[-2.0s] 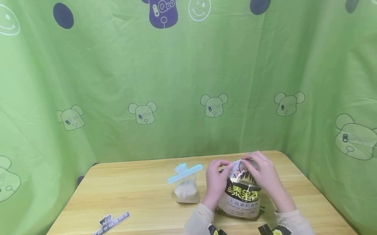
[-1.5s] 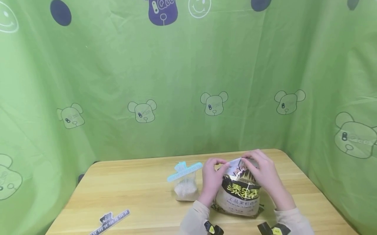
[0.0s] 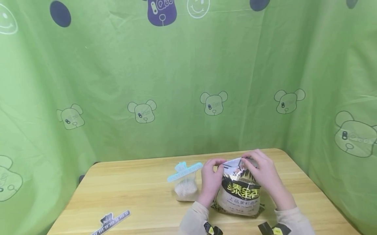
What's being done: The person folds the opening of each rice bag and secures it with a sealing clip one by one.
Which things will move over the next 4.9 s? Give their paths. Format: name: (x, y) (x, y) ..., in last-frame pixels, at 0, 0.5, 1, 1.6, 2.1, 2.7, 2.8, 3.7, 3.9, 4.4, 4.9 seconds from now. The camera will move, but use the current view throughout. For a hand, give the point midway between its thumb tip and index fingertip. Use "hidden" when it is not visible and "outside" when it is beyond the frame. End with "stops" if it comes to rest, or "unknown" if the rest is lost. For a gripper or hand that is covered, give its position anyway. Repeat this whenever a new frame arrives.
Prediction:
left hand: (233, 162) (236, 161) (240, 160) (245, 160) (244, 160) (239, 161) (238, 161) (233, 162) (233, 162) (234, 161) (229, 155)

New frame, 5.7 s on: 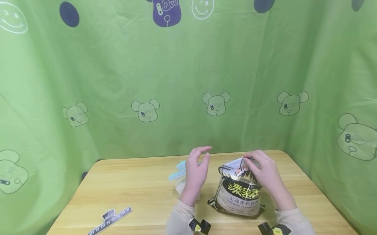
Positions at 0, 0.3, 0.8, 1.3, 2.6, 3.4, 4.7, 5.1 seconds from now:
left hand: (218, 150) (212, 151) (197, 157) (180, 162) (143, 179) (127, 190) (123, 210) (124, 211)

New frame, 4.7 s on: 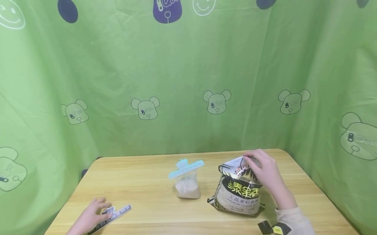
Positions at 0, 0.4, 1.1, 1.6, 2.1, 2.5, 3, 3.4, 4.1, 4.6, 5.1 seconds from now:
black and white piano-pattern sealing clip: (111, 217) (111, 217) (111, 218) (112, 209) (114, 196) (117, 182) (125, 168) (133, 162) (150, 152) (167, 149) (183, 149)
left hand: (123, 208) (123, 209) (122, 206) (122, 201) (125, 189) (128, 177) (135, 165) (143, 160) (159, 151) (176, 147) (190, 149)

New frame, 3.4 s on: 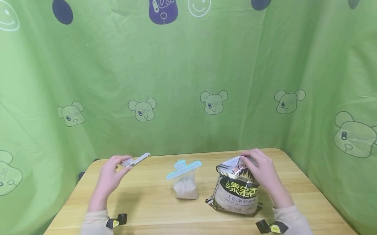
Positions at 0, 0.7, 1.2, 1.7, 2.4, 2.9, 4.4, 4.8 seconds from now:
black and white piano-pattern sealing clip: (131, 164) (148, 154) (165, 151) (181, 151) (202, 158) (211, 163) (213, 167) (213, 168)
left hand: (141, 161) (157, 152) (174, 148) (188, 149) (207, 155) (218, 160) (220, 164) (220, 165)

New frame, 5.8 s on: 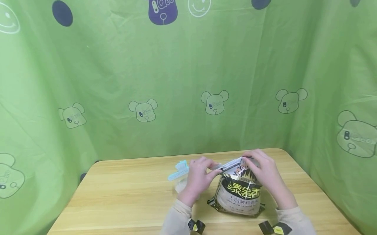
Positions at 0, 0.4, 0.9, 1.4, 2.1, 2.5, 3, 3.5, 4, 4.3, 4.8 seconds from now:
black and white piano-pattern sealing clip: (222, 168) (223, 168) (222, 167) (221, 168) (224, 166) (228, 164) (231, 163) stops
left hand: (229, 167) (229, 166) (229, 165) (228, 165) (230, 164) (234, 163) (237, 162) stops
right hand: (252, 157) (254, 155) (264, 155) (266, 156) stops

